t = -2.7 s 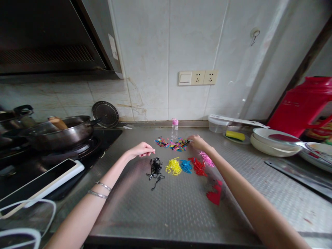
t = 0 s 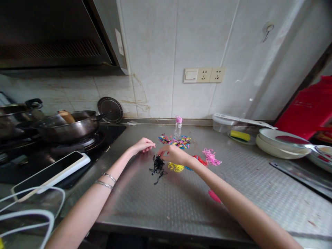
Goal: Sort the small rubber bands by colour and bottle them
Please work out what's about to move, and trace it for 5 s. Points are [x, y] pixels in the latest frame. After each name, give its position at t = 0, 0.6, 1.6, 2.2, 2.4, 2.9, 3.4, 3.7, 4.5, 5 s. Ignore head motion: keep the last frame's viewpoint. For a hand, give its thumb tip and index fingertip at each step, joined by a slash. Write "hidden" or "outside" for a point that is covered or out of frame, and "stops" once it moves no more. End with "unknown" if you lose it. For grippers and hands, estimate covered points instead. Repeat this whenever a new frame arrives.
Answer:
black rubber band: hidden hidden [164, 141] [163, 144] [161, 159] hidden hidden hidden hidden hidden
yellow rubber band: hidden hidden hidden hidden hidden [187, 142] [178, 149] [177, 155] hidden hidden
blue rubber band: hidden hidden hidden hidden hidden hidden [170, 143] [169, 143] [185, 147] [187, 153]
left hand: [156, 145]/[155, 149] [158, 145]/[157, 146] [165, 143]/[165, 143] [162, 146]/[163, 146] [160, 159]/[161, 160] [166, 148]/[164, 150] [170, 144]/[169, 145] [169, 144]/[169, 145] [183, 147]/[184, 149] [187, 152]/[186, 155]
right hand: [164, 157]/[158, 157] [176, 147]/[169, 143] [190, 141]/[186, 140] [190, 146]/[186, 146] [187, 147]/[186, 147] [188, 143]/[188, 143] [183, 149]/[181, 150] [181, 155]/[177, 155] [190, 146]/[188, 145] [188, 148]/[187, 148]

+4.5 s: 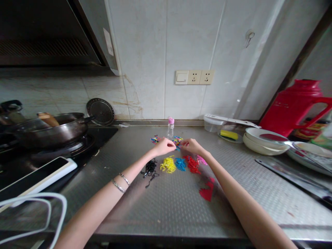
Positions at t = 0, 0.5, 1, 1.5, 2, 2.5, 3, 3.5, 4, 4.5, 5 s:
blue rubber band: [176, 148] [179, 154] hidden hidden hidden hidden hidden hidden hidden hidden hidden
red rubber band: hidden hidden [182, 145] [182, 155] [187, 156] hidden hidden hidden hidden hidden hidden
left hand: [175, 148]/[176, 150] [178, 153]/[178, 156] [171, 146]/[172, 149] [169, 146]/[169, 148] [169, 147]/[169, 150] [169, 147]/[169, 150] [169, 148]/[169, 150] [169, 147]/[169, 150] [168, 148]/[170, 149] [171, 148]/[173, 148] [171, 148]/[172, 148]
right hand: [182, 147]/[180, 145] [180, 149]/[179, 149] [183, 146]/[182, 147] [186, 156]/[183, 157] [192, 158]/[188, 158] [191, 154]/[189, 155] [191, 158]/[187, 158] [190, 157]/[187, 158] [184, 160]/[179, 159] [181, 156]/[178, 156] [181, 151]/[178, 151]

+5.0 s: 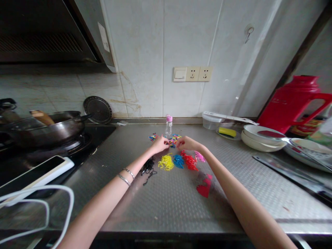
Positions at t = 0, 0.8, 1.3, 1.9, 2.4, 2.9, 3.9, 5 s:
yellow rubber band: hidden hidden [169, 145] [168, 141] [169, 155] hidden hidden hidden
black rubber band: hidden hidden hidden hidden hidden [158, 144] [148, 143] [149, 158]
left hand: [169, 146]/[170, 146] [168, 146]/[170, 146] [169, 146]/[171, 146] [169, 142]/[169, 142] [168, 156]/[170, 156] [158, 145]/[158, 146] [148, 143]/[149, 144] [149, 160]/[150, 160]
right hand: [179, 148]/[176, 149] [177, 143]/[177, 143] [180, 148]/[179, 149] [183, 145]/[180, 145] [180, 147]/[176, 147] [180, 148]/[176, 149] [182, 142]/[180, 141] [182, 143]/[179, 144]

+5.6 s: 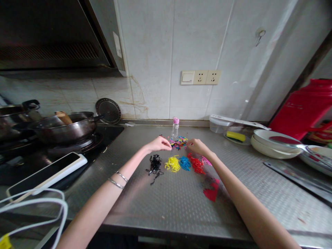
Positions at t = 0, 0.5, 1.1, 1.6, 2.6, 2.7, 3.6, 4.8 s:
pink rubber band: hidden hidden [185, 145] [203, 151] hidden hidden hidden hidden
red rubber band: hidden hidden hidden hidden [174, 144] [174, 143] [197, 149] hidden
left hand: [172, 150]/[171, 150] [181, 152]/[182, 153] [178, 156]/[179, 156] [176, 152]/[174, 154] [174, 145]/[174, 147] [174, 144]/[173, 145] [198, 148]/[197, 150] [157, 140]/[158, 142]
right hand: [189, 146]/[186, 146] [187, 147]/[184, 148] [186, 146]/[185, 146] [208, 151]/[204, 151] [198, 144]/[194, 144] [200, 143]/[196, 142] [206, 141]/[203, 139] [195, 144]/[192, 142]

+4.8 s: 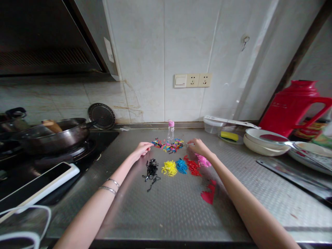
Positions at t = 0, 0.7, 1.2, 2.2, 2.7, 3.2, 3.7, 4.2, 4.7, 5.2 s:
black rubber band: hidden [181, 145] [182, 143] [181, 143] [157, 154] [153, 157] hidden hidden hidden hidden
black rubber band: hidden hidden hidden hidden hidden hidden hidden [170, 150] [170, 150] [158, 152]
left hand: [153, 145]/[154, 146] [154, 146]/[154, 148] [153, 147]/[154, 148] [153, 147]/[153, 148] [153, 147]/[154, 149] [154, 148]/[155, 149] [163, 150]/[163, 150] [169, 153]/[171, 153] [170, 151]/[171, 154] [159, 152]/[159, 155]
right hand: [191, 146]/[188, 144] [184, 145]/[180, 144] [184, 144]/[181, 140] [183, 144]/[180, 140] [161, 155]/[155, 153] [162, 156]/[150, 156] [180, 148]/[175, 147] [182, 146]/[177, 146] [183, 149]/[177, 149] [179, 151]/[177, 151]

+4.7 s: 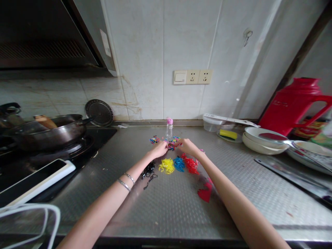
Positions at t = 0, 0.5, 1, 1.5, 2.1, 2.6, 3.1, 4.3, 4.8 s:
black rubber band: [168, 148] [156, 150] [149, 156] hidden hidden hidden hidden hidden hidden
red rubber band: hidden hidden [174, 148] [183, 150] hidden hidden hidden hidden hidden
blue rubber band: hidden hidden hidden hidden hidden hidden hidden [181, 142] [180, 154]
left hand: [167, 149]/[169, 151] [156, 150]/[156, 153] [148, 156]/[148, 157] [149, 149]/[148, 151] [152, 150]/[152, 152] [163, 149]/[162, 147] [162, 147]/[163, 148] [153, 143]/[154, 143] [155, 145]/[156, 146]
right hand: [181, 147]/[175, 147] [177, 149]/[175, 149] [177, 149]/[173, 149] [187, 151]/[182, 149] [190, 150]/[183, 149] [188, 147]/[182, 146] [187, 145]/[182, 144] [181, 144]/[180, 144] [183, 155]/[181, 156]

